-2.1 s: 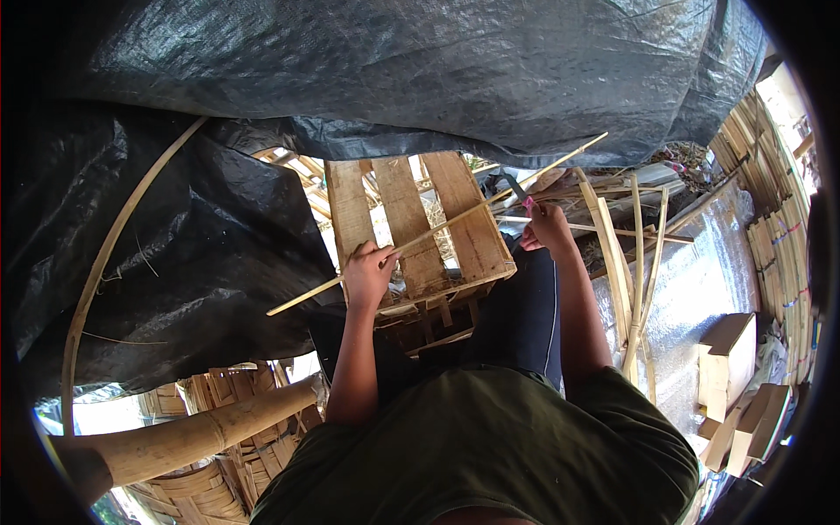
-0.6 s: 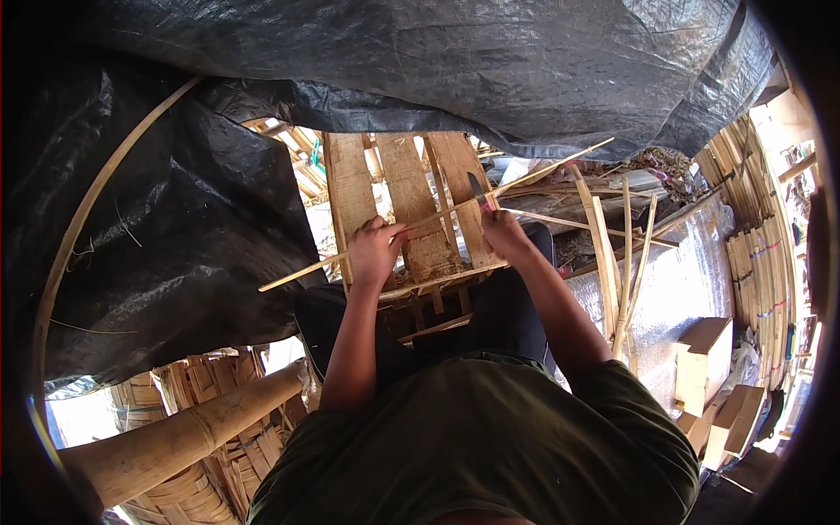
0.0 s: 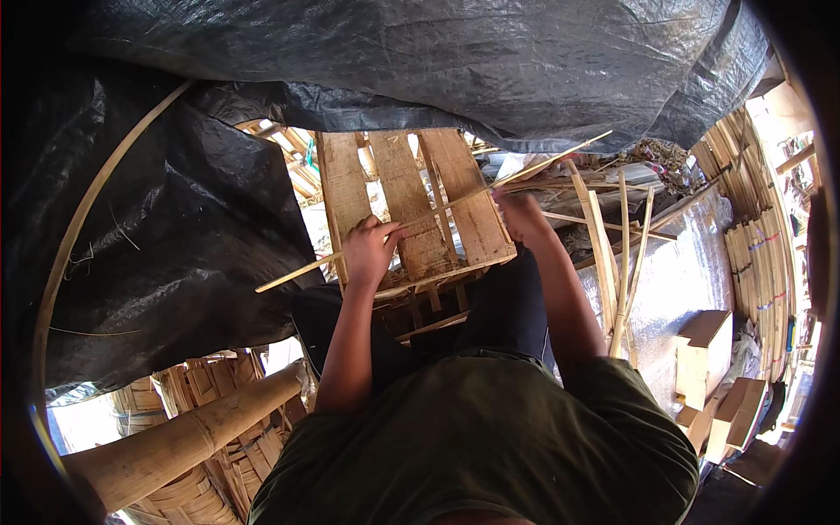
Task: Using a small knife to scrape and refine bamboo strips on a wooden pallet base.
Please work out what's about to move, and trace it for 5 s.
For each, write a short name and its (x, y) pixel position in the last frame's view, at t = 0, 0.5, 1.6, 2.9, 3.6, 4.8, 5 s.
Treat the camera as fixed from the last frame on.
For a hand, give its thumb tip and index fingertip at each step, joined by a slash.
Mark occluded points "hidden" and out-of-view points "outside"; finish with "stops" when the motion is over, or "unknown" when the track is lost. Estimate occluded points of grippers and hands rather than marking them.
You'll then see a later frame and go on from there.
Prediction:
small knife with pink handle: (499, 193) (519, 187) (507, 191) (484, 195) (479, 194) (487, 201) (491, 191)
right hand: (500, 192)/(498, 215) (521, 188)/(513, 211) (493, 197)/(493, 223) (486, 201)/(493, 214) (478, 200)/(485, 214) (483, 201)/(482, 214) (473, 207)/(469, 218)

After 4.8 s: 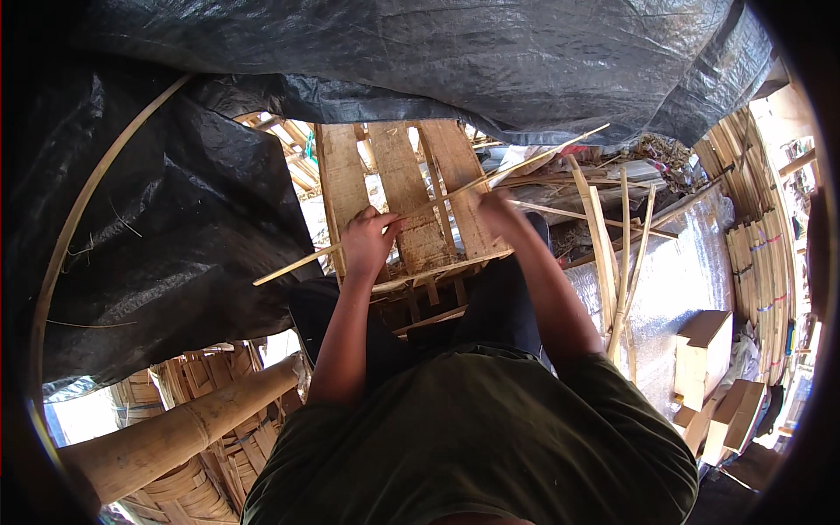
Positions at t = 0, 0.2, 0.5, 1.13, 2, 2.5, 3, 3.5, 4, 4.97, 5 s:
long flat bamboo strip: (434, 202) (438, 201) (435, 204) (428, 206) (427, 206) (427, 209) (433, 207) (436, 202) (442, 196) (462, 195) (459, 194)
small knife with pink handle: (480, 194) (484, 184) (464, 196) (489, 186) (461, 197) (463, 199) (460, 198) (459, 195) (480, 196) (486, 190) (486, 186)
left hand: (401, 224)/(393, 221) (403, 222)/(397, 218) (402, 223)/(396, 219) (402, 225)/(397, 219) (402, 224)/(395, 220) (403, 226)/(396, 218) (400, 226)/(396, 219) (400, 225)/(392, 219) (362, 239)/(352, 227) (404, 223)/(387, 222) (417, 219)/(400, 218)
right hand: (476, 194)/(476, 207) (466, 200)/(462, 211) (468, 195)/(472, 213) (485, 193)/(483, 203) (467, 204)/(464, 218) (469, 202)/(467, 218) (466, 203)/(464, 218) (459, 200)/(464, 205) (481, 199)/(472, 209) (484, 184)/(482, 196) (497, 186)/(494, 197)

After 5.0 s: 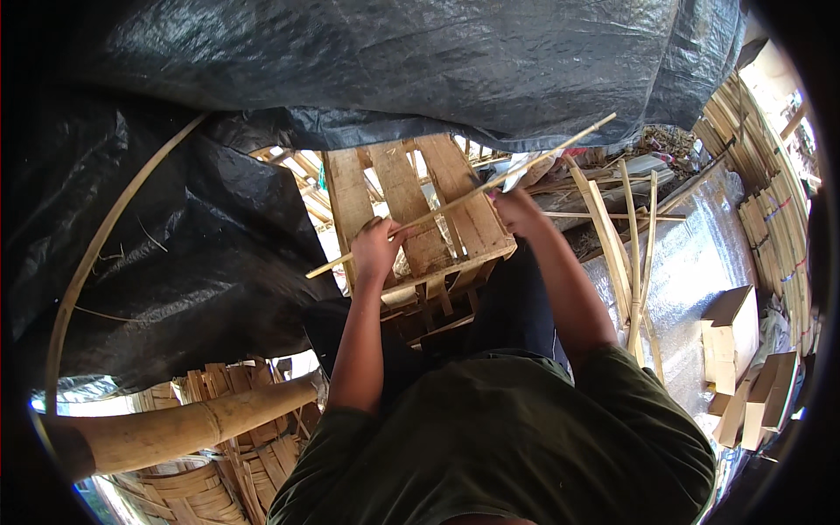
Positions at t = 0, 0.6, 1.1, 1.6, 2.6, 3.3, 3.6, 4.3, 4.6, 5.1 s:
small knife with pink handle: (491, 193) (500, 189) (495, 204) (505, 196) (496, 197) (500, 191) (511, 198) (558, 174) (530, 200) (523, 200)
right hand: (500, 192)/(500, 203) (501, 190)/(504, 204) (499, 204)/(505, 219) (517, 191)/(521, 208) (505, 209)/(511, 212) (504, 192)/(513, 214) (514, 205)/(522, 208) (548, 181)/(541, 191) (531, 208)/(531, 216) (520, 208)/(522, 219)

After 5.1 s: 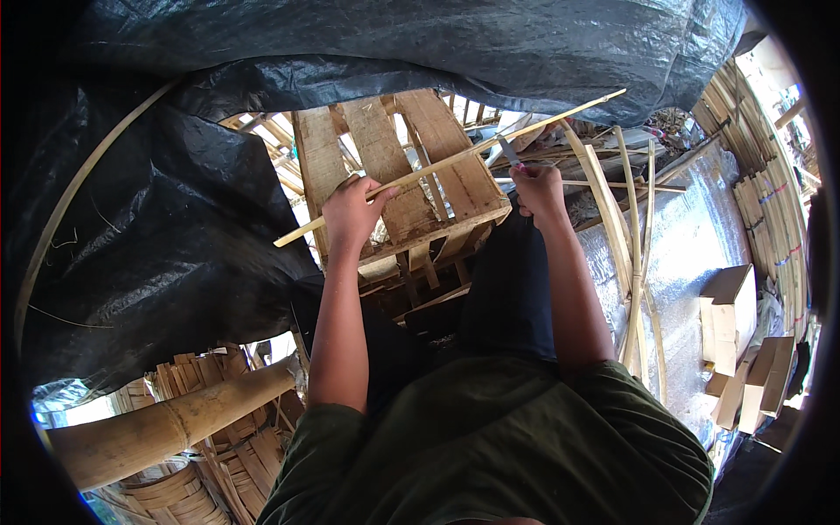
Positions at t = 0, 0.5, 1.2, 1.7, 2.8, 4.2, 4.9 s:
long flat bamboo strip: (451, 160) (447, 155) (468, 146) (463, 149) (467, 150) stops
small knife with pink handle: (513, 159) (453, 162) (498, 147) (490, 152) (500, 146) (480, 151) (471, 140)
right hand: (510, 167)/(512, 180) (457, 173)/(462, 191) (498, 149)/(504, 153) (496, 158)/(499, 166) (501, 141)/(508, 157) (484, 149)/(490, 167) (492, 168)/(497, 161)

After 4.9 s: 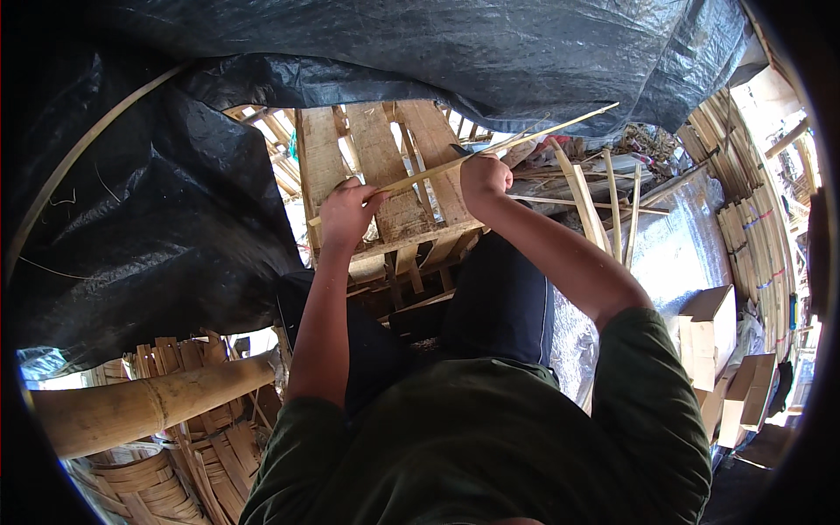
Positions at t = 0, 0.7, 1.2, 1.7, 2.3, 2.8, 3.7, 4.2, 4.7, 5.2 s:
small knife with pink handle: (465, 152) (472, 157) (497, 175) (492, 184) (490, 179) (485, 175) (471, 163) (455, 165) (440, 166) (431, 169)
right hand: (482, 180)/(487, 174) (481, 173)/(481, 179) (504, 182)/(510, 198) (499, 192)/(497, 185) (496, 184)/(496, 181) (491, 182)/(493, 182) (478, 177)/(484, 175) (480, 181)/(479, 175) (466, 190)/(469, 184) (448, 193)/(448, 190)

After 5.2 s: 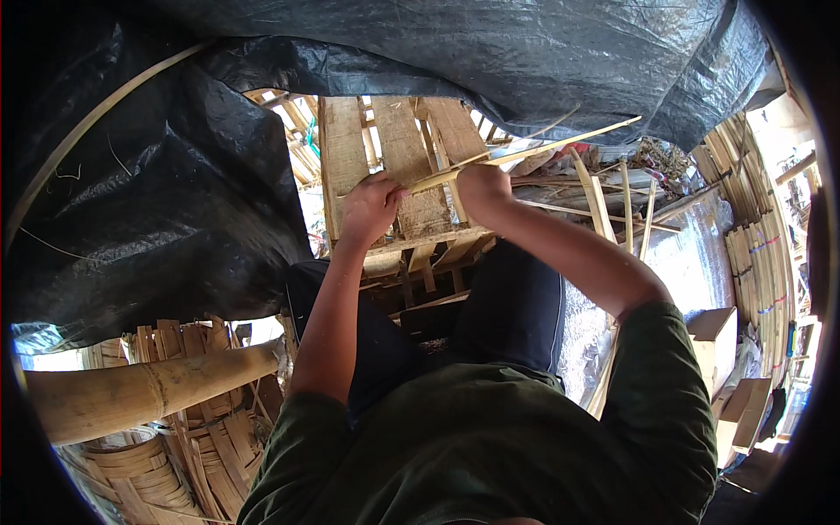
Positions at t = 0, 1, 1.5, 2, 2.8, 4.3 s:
small knife with pink handle: (457, 168) (428, 179) (413, 186) stops
thin bamboo sliver: (491, 151) (468, 152) (463, 140) (417, 91) (344, 111) (239, 67)
left hand: (406, 191)/(398, 192) (378, 206)/(372, 197) (370, 194)/(363, 192) (295, 193)/(293, 192) (301, 217)/(282, 198) (241, 153)/(246, 144)
right hand: (471, 194)/(471, 191) (434, 193)/(439, 189) (423, 190)/(429, 191) stops

